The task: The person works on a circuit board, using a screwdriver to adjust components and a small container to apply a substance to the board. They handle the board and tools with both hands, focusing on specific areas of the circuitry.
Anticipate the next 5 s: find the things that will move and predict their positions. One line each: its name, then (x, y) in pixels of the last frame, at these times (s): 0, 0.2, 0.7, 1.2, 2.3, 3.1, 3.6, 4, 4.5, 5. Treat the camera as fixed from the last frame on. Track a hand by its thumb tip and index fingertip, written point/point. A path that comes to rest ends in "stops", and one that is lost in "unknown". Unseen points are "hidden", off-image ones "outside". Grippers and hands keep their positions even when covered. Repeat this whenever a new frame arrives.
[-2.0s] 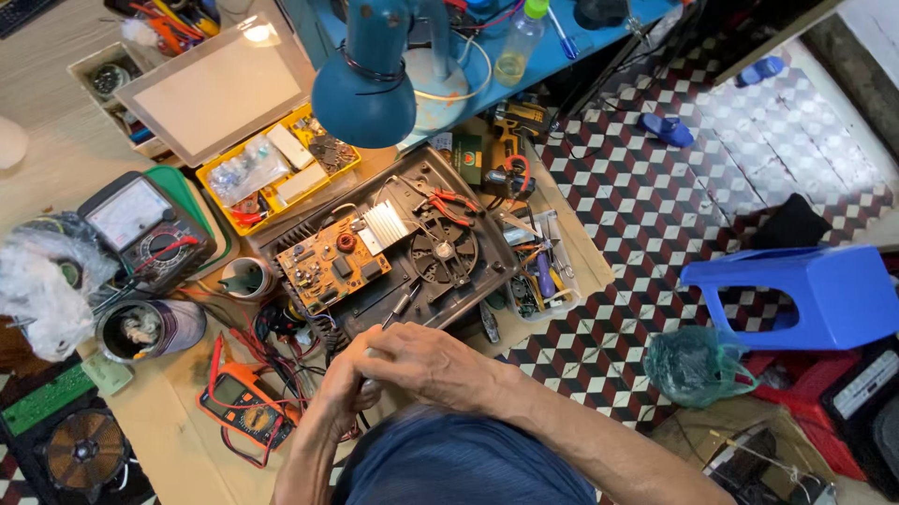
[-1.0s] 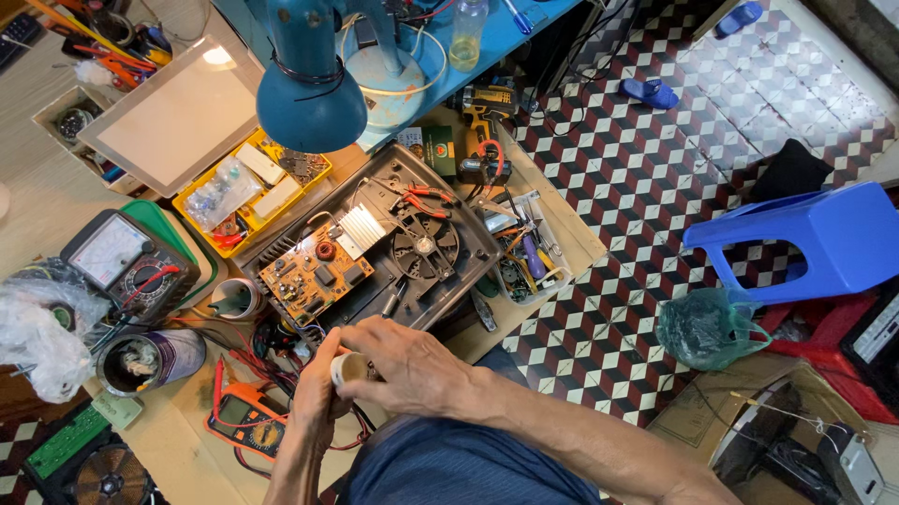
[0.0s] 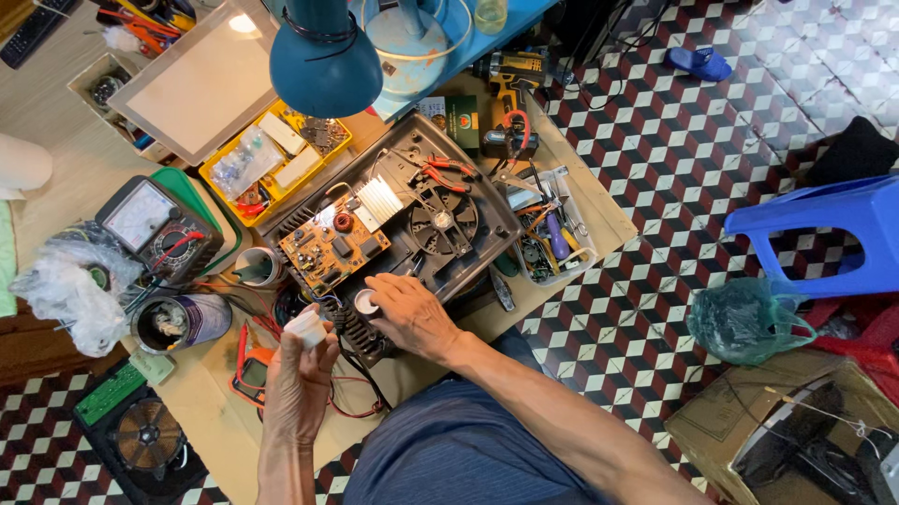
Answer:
small white paste jar: (305, 328) (339, 325) (387, 305) (392, 317) (339, 311) (348, 280) (340, 324) (385, 305) hidden hidden
green utility knife: (501, 290) (501, 290) (501, 290) hidden (492, 320) (318, 261) (366, 194) (400, 200) (452, 186) (508, 181)
left hand: (287, 333)/(313, 312) (351, 332)/(347, 307) (406, 317)/(381, 289) (412, 324)/(384, 302) (351, 317)/(323, 298) (357, 285)/(334, 274) (349, 322)/(325, 313) (386, 317)/(367, 291) (389, 259)/(372, 244) (404, 204)/(399, 201)
right hand: (378, 323)/(376, 298) (442, 326)/(444, 300) (528, 292)/(539, 300) (500, 301)/(506, 290) (527, 308)/(542, 304) (454, 326)/(445, 251) (487, 197)/(474, 178) (491, 209)/(489, 194) (535, 193)/(523, 195) (582, 195)/(566, 199)

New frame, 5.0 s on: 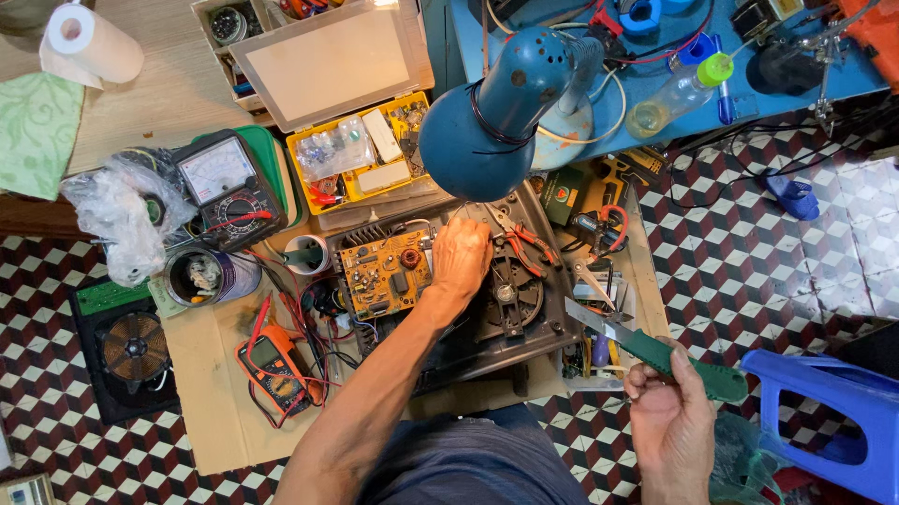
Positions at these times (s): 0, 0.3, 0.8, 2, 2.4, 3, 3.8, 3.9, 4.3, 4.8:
green utility knife: (655, 353) (651, 349) (622, 338) (496, 324) (496, 318) (477, 324) (506, 328) (479, 331) (457, 335) (454, 334)
small black electronic component with pins: hidden (496, 236) (453, 273) (408, 310) (414, 312) (425, 315) (391, 347) (398, 344) (412, 345) (417, 346)
left hand: (486, 243)/(483, 239) (487, 245)/(485, 243) (439, 280)/(442, 273) (399, 305)/(399, 281) (422, 327)/(418, 329) (435, 330)/(421, 299) (403, 355)/(388, 330) (410, 354)/(395, 329) (424, 351)/(411, 334) (429, 353)/(415, 336)
right hand: (684, 354)/(661, 342) (681, 352)/(660, 341) (648, 342)/(632, 329) (463, 310)/(467, 317) (465, 297)/(470, 303) (444, 312)/(449, 318) (496, 319)/(494, 310) (470, 337)/(474, 320) (441, 340)/(445, 325) (437, 335)/(441, 322)

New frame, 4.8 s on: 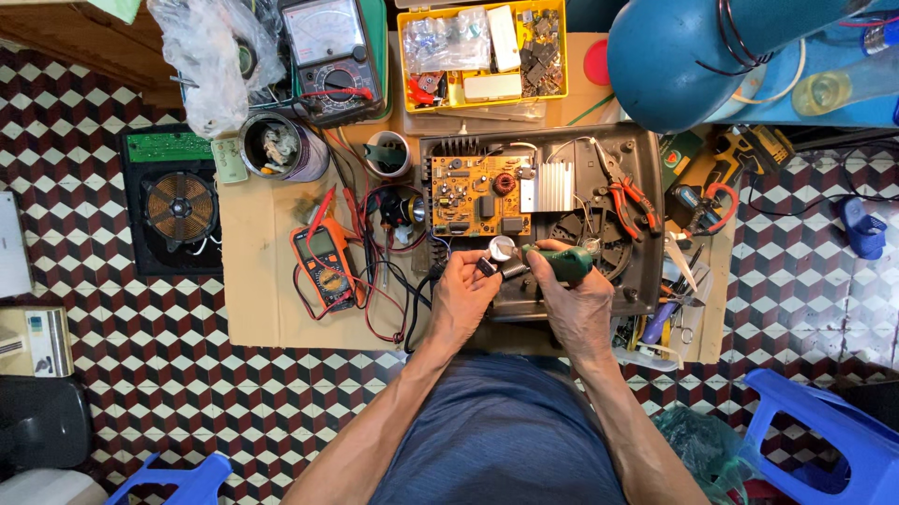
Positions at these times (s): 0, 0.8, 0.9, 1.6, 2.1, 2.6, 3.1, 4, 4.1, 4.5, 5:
green utility knife: (551, 262) (556, 251) (560, 249) (570, 249) (566, 247) (565, 246) (565, 244) (587, 254) (592, 256) (584, 260) (568, 261)
small black electronic component with pins: (486, 267) (487, 267) (486, 267) (460, 260) (472, 263) (484, 266) (483, 262) (471, 267) (463, 270) (445, 267) (450, 267)
left hand: (498, 275)/(485, 256) (500, 276)/(485, 258) (500, 276)/(486, 257) (478, 261)/(476, 252) (497, 266)/(473, 248) (505, 265)/(487, 235) (503, 258)/(488, 236) (497, 264)/(478, 246) (487, 264)/(476, 260) (439, 254)/(466, 248) (440, 257)/(465, 243)
right hand: (533, 259)/(537, 246) (546, 249)/(544, 241) (551, 245)/(547, 238) (571, 241)/(562, 236) (571, 238)/(563, 235) (569, 236)/(561, 233) (571, 235)/(562, 231) (612, 246)/(593, 244) (614, 249)/(595, 245) (582, 254)/(575, 246) (555, 259)/(554, 249)

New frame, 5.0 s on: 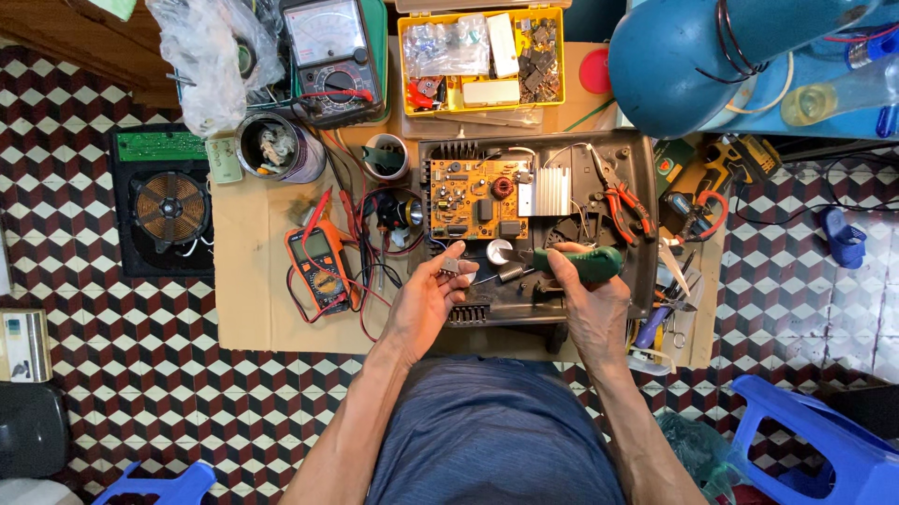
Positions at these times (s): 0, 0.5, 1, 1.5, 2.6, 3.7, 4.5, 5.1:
green utility knife: (567, 262) (594, 276) (614, 285) (626, 329) (637, 312) (555, 309) (551, 290) (561, 299)
small black electronic component with pins: (449, 267) (454, 261) (471, 251) (510, 240) (476, 212) (470, 281) (474, 300) (546, 280)
left hand: (440, 256)/(464, 244) (433, 256)/(453, 248) (450, 246)/(469, 249) (490, 228)/(503, 236) (458, 204)/(471, 210) (453, 278)/(463, 280) (455, 303)/(466, 299) (547, 294)/(528, 262)
right hand: (555, 260)/(553, 250) (584, 273)/(584, 258) (617, 284)/(613, 266) (602, 343)/(612, 304) (644, 333)/(631, 291) (554, 359)/(551, 314) (589, 341)/(566, 304) (596, 295)/(590, 271)

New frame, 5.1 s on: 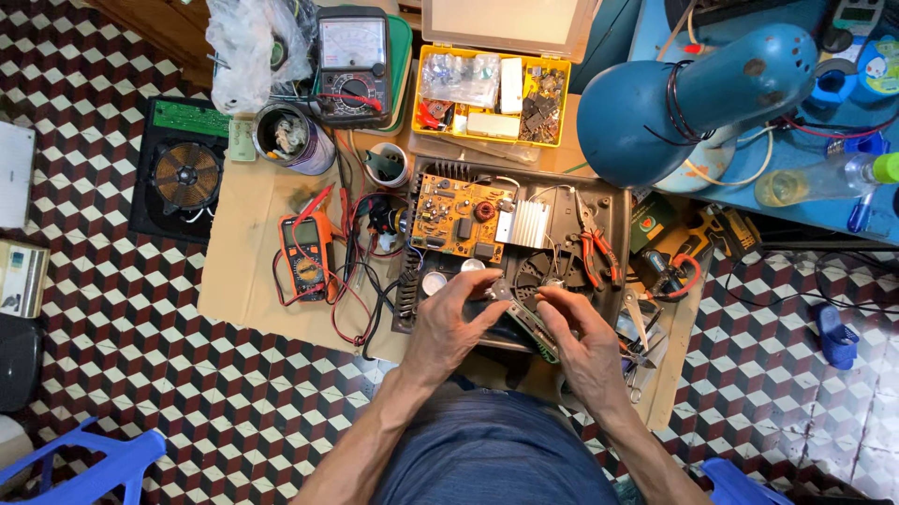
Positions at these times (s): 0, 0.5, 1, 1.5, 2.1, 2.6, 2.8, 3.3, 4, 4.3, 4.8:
small black electronic component with pins: (500, 290) (499, 228) (489, 239) (521, 233) (493, 224) stops
left hand: (499, 303)/(486, 271) (504, 242)/(506, 194) (492, 252)/(484, 196) (377, 279)/(392, 278) (412, 272)/(416, 270) (433, 266)/(436, 264) (441, 266)/(442, 266) (442, 255)/(448, 256) stops
right hand: (545, 314)/(545, 292) (510, 249)/(511, 211) (501, 262)/(496, 233) (521, 248)/(526, 215) (501, 241)/(498, 212) (503, 240)/(501, 213) (503, 240)/(501, 212) (501, 239)/(498, 214) (494, 239)/(496, 212) (499, 243)/(497, 219) (496, 240)/(499, 225)

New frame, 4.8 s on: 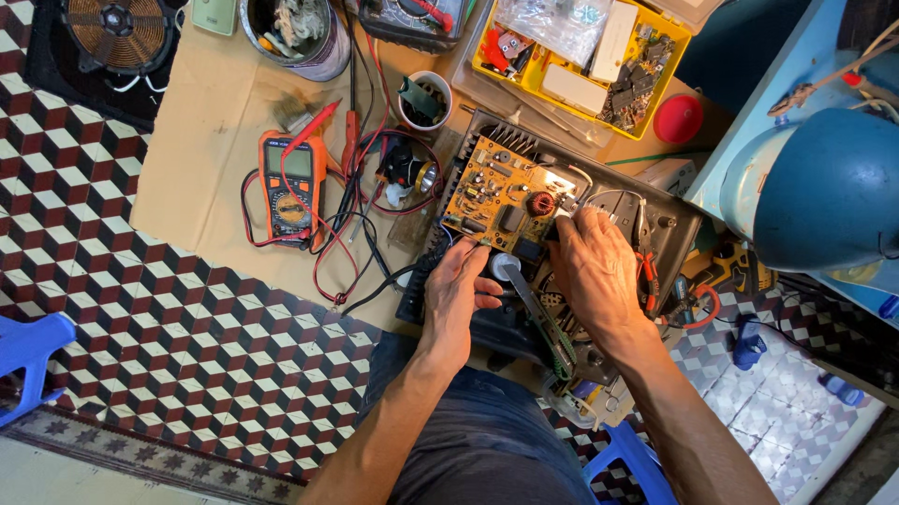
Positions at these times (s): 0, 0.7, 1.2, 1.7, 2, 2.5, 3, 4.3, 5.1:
small black electronic component with pins: (553, 229) (554, 231) (553, 231) (556, 233) (555, 235) (558, 236) (556, 236) (626, 249) (615, 259)
left hand: (481, 249)/(487, 240) (481, 252)/(485, 240) (480, 252)/(481, 240) (476, 259)/(469, 239) (503, 260)/(499, 244) (493, 251)/(488, 245) (504, 251)/(499, 245) (607, 250)/(613, 238) (604, 271)/(611, 251)
right hand: (550, 246)/(561, 229) (553, 251)/(561, 222) (552, 249)/(564, 228) (549, 248)/(567, 219) (548, 251)/(564, 221) (550, 253)/(567, 221) (549, 252)/(564, 222) (615, 272)/(651, 239) (605, 293)/(627, 246)

